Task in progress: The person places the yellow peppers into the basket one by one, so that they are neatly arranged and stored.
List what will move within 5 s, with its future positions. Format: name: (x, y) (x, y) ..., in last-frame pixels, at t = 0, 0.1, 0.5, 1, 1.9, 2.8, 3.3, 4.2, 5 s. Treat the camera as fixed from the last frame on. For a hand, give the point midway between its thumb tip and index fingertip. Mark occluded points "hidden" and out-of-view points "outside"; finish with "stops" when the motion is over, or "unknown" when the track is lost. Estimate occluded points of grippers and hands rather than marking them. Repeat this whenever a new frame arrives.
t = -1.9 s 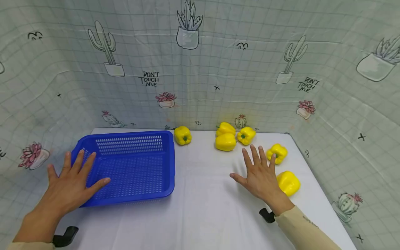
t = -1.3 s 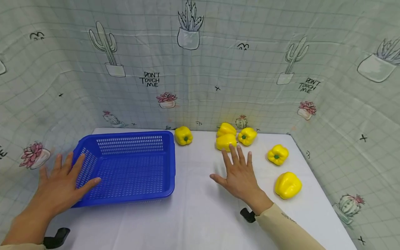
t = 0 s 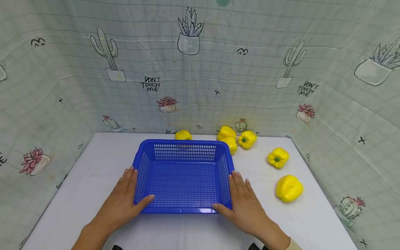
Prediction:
yellow bell pepper: (230, 146) (230, 146) (230, 146) (230, 146) (230, 146) (230, 145) (229, 143) (237, 147) (238, 149)

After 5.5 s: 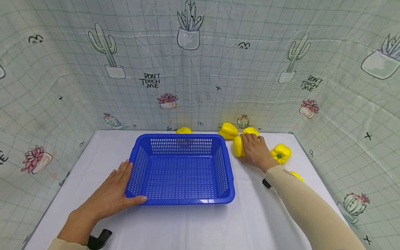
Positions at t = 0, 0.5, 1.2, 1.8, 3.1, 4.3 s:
yellow bell pepper: (240, 147) (242, 143) (244, 139) (232, 130) (166, 160) (168, 160)
right hand: (241, 146) (243, 143) (245, 140) (233, 130) (170, 161) (171, 161)

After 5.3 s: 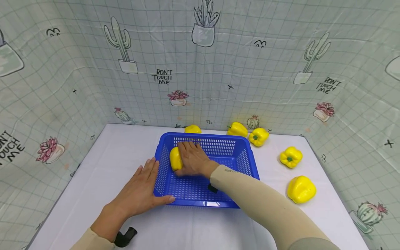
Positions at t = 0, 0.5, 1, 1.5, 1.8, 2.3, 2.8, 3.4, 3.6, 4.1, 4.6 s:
yellow bell pepper: (301, 190) (301, 190) (301, 190) (301, 190) (301, 190) (306, 190) (306, 189) (300, 183) (296, 179) (290, 170) (280, 153)
right hand: (178, 157) (188, 153) (230, 142) (276, 153) (290, 169) (301, 185) (302, 190) (296, 181) (292, 177) (287, 169) (277, 152)

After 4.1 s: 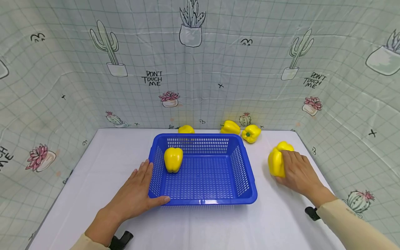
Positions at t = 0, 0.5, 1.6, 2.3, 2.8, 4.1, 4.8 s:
yellow bell pepper: (277, 163) (266, 147) (197, 144) (197, 158) stops
right hand: (279, 164) (268, 148) (199, 145) (200, 159) (199, 160) (198, 152) (219, 133)

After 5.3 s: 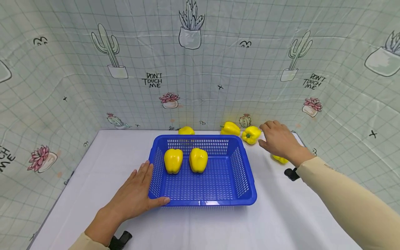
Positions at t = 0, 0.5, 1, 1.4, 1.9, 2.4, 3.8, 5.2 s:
yellow bell pepper: (281, 158) (281, 158) (279, 154) (278, 154) (278, 159) (278, 160) (264, 145) (223, 156)
right hand: (260, 135) (279, 147) (281, 149) (280, 153) (280, 155) (280, 158) (266, 145) (226, 156)

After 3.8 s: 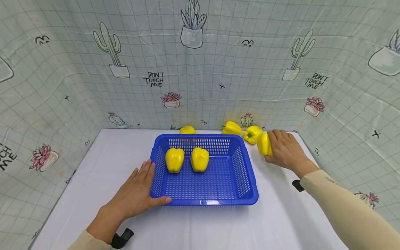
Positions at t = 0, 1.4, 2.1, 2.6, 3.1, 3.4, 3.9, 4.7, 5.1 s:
yellow bell pepper: (266, 144) (225, 156) (221, 159) stops
right hand: (267, 145) (227, 156) (223, 160) (223, 161) (223, 162) (222, 160) (223, 157) (243, 131) (255, 132)

